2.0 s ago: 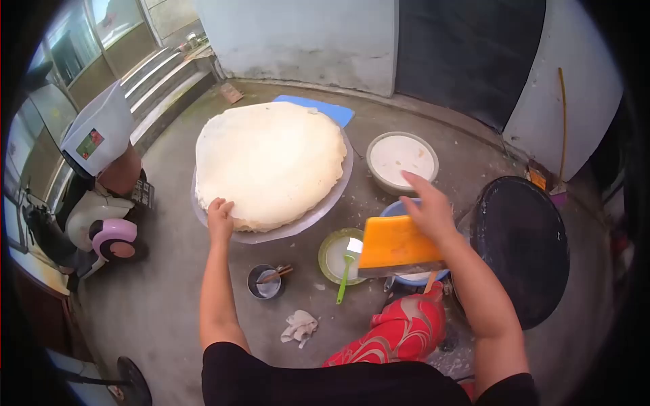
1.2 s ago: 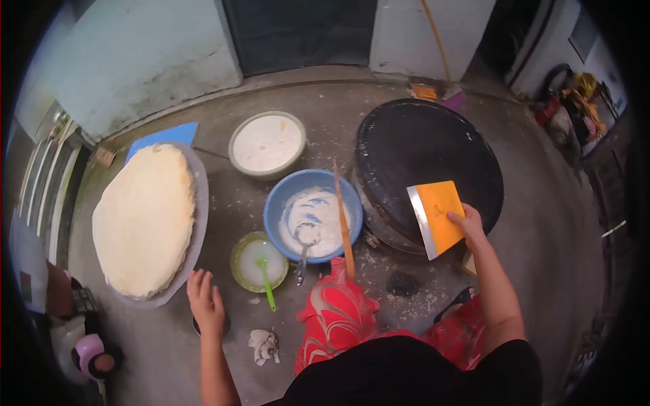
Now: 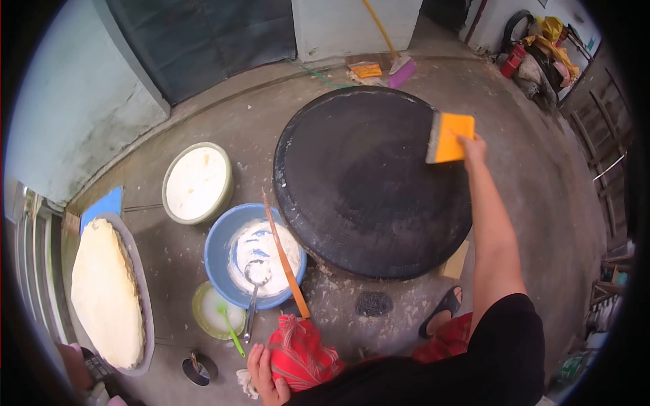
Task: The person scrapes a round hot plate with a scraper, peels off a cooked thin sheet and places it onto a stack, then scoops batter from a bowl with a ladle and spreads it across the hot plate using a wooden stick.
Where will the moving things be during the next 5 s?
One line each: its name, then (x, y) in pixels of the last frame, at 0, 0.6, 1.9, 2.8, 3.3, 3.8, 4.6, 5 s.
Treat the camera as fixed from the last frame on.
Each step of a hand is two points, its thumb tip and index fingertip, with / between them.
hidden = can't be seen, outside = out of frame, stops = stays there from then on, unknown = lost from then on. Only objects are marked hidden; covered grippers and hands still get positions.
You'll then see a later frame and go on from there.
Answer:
orange scraper with metal blade: (450, 138) (259, 334) (120, 324) stops
long wooden spreading stick: (285, 256) (285, 256) (280, 255) (228, 318) (226, 315) (231, 319) (235, 320) (224, 314)
green silicone spatula: (231, 330) (231, 330) (231, 330) (227, 335) (219, 329) (221, 325) (219, 328) (216, 338)
left hand: (281, 374)/(265, 351) (248, 367)/(240, 354) (221, 370)/(209, 361) (236, 353)/(240, 354) (232, 345)/(237, 346) (234, 341)/(239, 341) (230, 347)/(230, 347) (232, 359)/(231, 358)
right hand: (458, 136)/(460, 131) (276, 354)/(257, 347) (289, 297)/(295, 294) (251, 322)/(247, 312) (252, 313)/(240, 313) (251, 320)/(248, 313) (256, 324)/(254, 313) (252, 320)/(252, 309)

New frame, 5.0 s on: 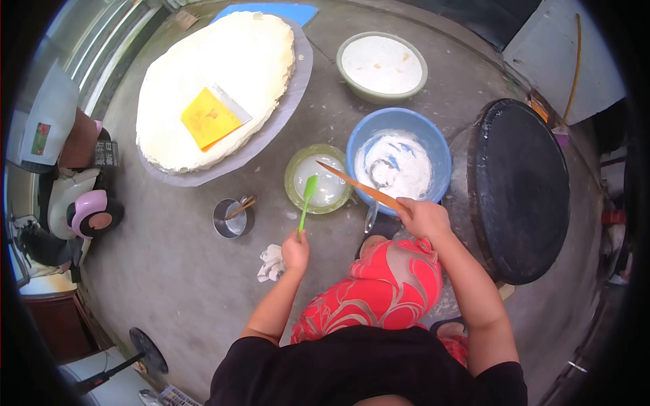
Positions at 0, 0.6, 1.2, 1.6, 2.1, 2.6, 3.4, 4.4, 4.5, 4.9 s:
long wooden spreading stick: (364, 188) (432, 236) (437, 237) (436, 235) (438, 240) (442, 243) (444, 242) (446, 241) (445, 241) (438, 240)
green silicone spatula: (307, 202) (313, 195) (422, 158) (431, 133) (371, 151) (380, 163) (379, 186) (368, 170) (370, 163) (401, 140)
left hand: (305, 233)/(301, 232) (305, 218)/(302, 218) (405, 151)/(404, 148) (428, 124)/(425, 122) (362, 156)/(357, 156) (365, 167)/(360, 164) (367, 186)/(361, 185) (364, 177)/(357, 176) (364, 173)/(358, 173) (386, 148)/(382, 147)
right hand: (403, 214)/(403, 204) (455, 292)/(456, 291) (457, 281)/(457, 278) (454, 283)/(454, 281) stops

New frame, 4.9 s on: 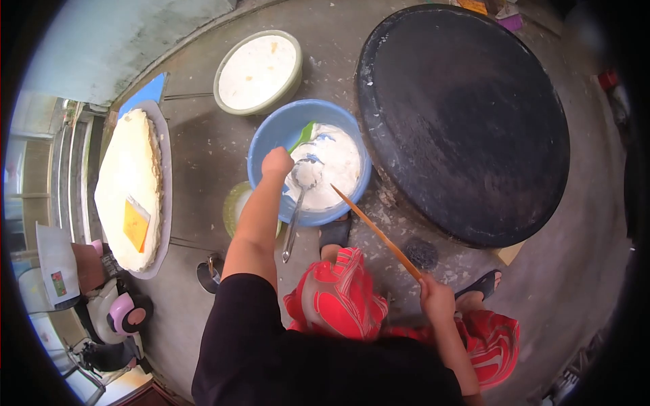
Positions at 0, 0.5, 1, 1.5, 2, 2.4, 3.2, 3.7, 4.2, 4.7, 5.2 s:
long wooden spreading stick: (378, 233) (376, 236) (381, 203) (385, 200) (373, 210) (367, 208) (360, 217) (369, 210) (367, 214) (363, 225) (383, 244)
green silicone spatula: (302, 138) (329, 169) (320, 138) (341, 168) (308, 213) (308, 213) (267, 196) (296, 188) (283, 216) (245, 242) (240, 260)
metal ladle: (299, 203) (299, 203) (299, 203) (299, 203) (299, 203) (299, 203) (299, 203) (299, 203) (299, 203) (299, 203) (271, 186)
left hand: (284, 159)/(283, 158) (306, 168)/(306, 167) (332, 155)/(336, 157) (349, 203)/(349, 204) (306, 227)/(306, 224) (292, 227)/(294, 226) (257, 189)/(257, 188) (276, 199)/(277, 200) (283, 230)/(295, 223) (256, 262)/(255, 253) (240, 207)/(235, 194)

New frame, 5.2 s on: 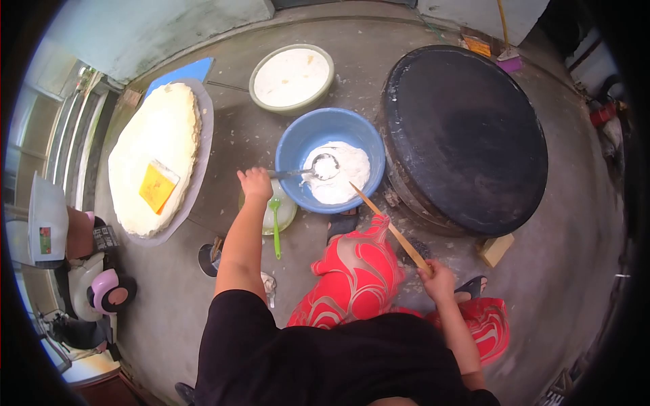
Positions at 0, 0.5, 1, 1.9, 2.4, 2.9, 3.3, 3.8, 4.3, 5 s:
long wooden spreading stick: (391, 228) (391, 227) (395, 227) (400, 227) (399, 225) (400, 226) (403, 227) (399, 225) (413, 211) (423, 185)
metal ladle: (300, 172) (322, 182) (312, 163) (343, 173) (337, 166) (344, 186) (346, 201) (312, 196) (333, 198) (313, 159)
left hand: (266, 187)/(263, 175) (317, 200)/(317, 203) (303, 184)/(302, 186) (326, 189)/(321, 192) (326, 191)/(322, 194) (326, 204)/(322, 211) (329, 212)/(339, 217) (289, 224)/(303, 227) (320, 207)/(331, 210) (283, 199)/(302, 200)
right hand: (420, 270)/(428, 263) (420, 271)/(427, 262) (422, 271)/(428, 262) (423, 270)/(430, 258) (424, 271)/(431, 259) (424, 272)/(431, 260) (426, 274)/(433, 261) (426, 282)/(431, 279) (436, 280)/(437, 278) (450, 264)/(447, 257)

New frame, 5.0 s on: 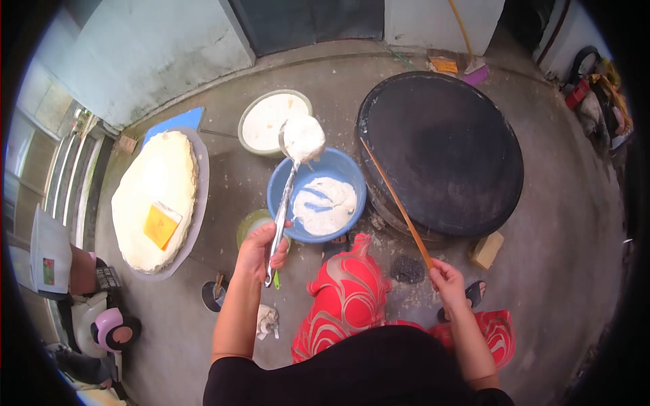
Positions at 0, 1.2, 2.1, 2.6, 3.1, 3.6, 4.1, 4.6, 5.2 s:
long wooden spreading stick: (397, 202) (417, 147) (415, 154) (398, 132) (422, 122) (417, 105) (435, 111) (443, 113) (436, 116)
metal ladle: (289, 185) (377, 124) (379, 85) (363, 90) (315, 191) (321, 197) (320, 199) (319, 199) (313, 200)
left hand: (272, 224)/(289, 225) (380, 159)/(380, 154) (371, 106)/(380, 107) (347, 120)/(367, 110) (305, 215)/(317, 207) (311, 222)/(322, 214) (310, 222)/(320, 216) stops
right hand: (434, 268)/(431, 263) (449, 200)/(448, 180) (458, 204)/(452, 187) (436, 179)/(432, 159) (441, 165)/(440, 149) (439, 154)/(437, 137) (446, 151)/(448, 135) (454, 159)/(456, 141) (454, 161)/(462, 142)

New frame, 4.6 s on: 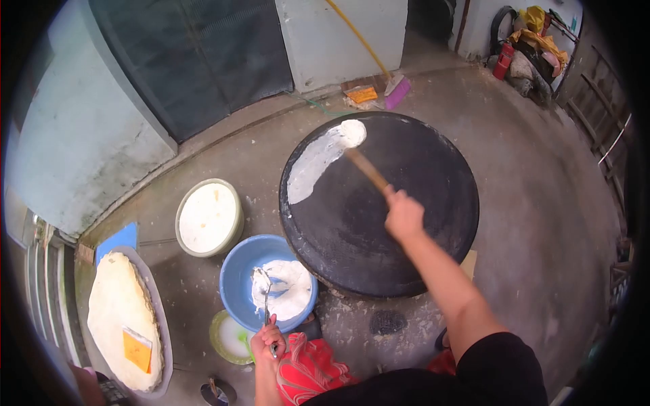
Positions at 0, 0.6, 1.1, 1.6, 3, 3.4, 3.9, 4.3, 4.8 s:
long wooden spreading stick: (366, 167) (358, 176) (397, 144) (424, 164) (444, 166) (429, 173) (396, 178) (391, 184) (379, 200)
metal ladle: (266, 299) (261, 301) (262, 302) (259, 302) (252, 313) (248, 314) (247, 316) (247, 318) (246, 322)
left hand: (265, 324)/(272, 317) (263, 324)/(269, 317) (262, 324)/(270, 317) (259, 323)/(268, 317) (254, 342)/(263, 333) (249, 344)/(260, 335) (247, 345)/(259, 337) stops
right hand: (392, 214)/(388, 193) (393, 218)/(396, 193) (407, 194)/(411, 170) (427, 216)/(436, 190) (453, 190)/(447, 185) (446, 204)/(443, 196) (433, 209)/(430, 200) (418, 209)/(413, 202) (413, 228)/(408, 219)

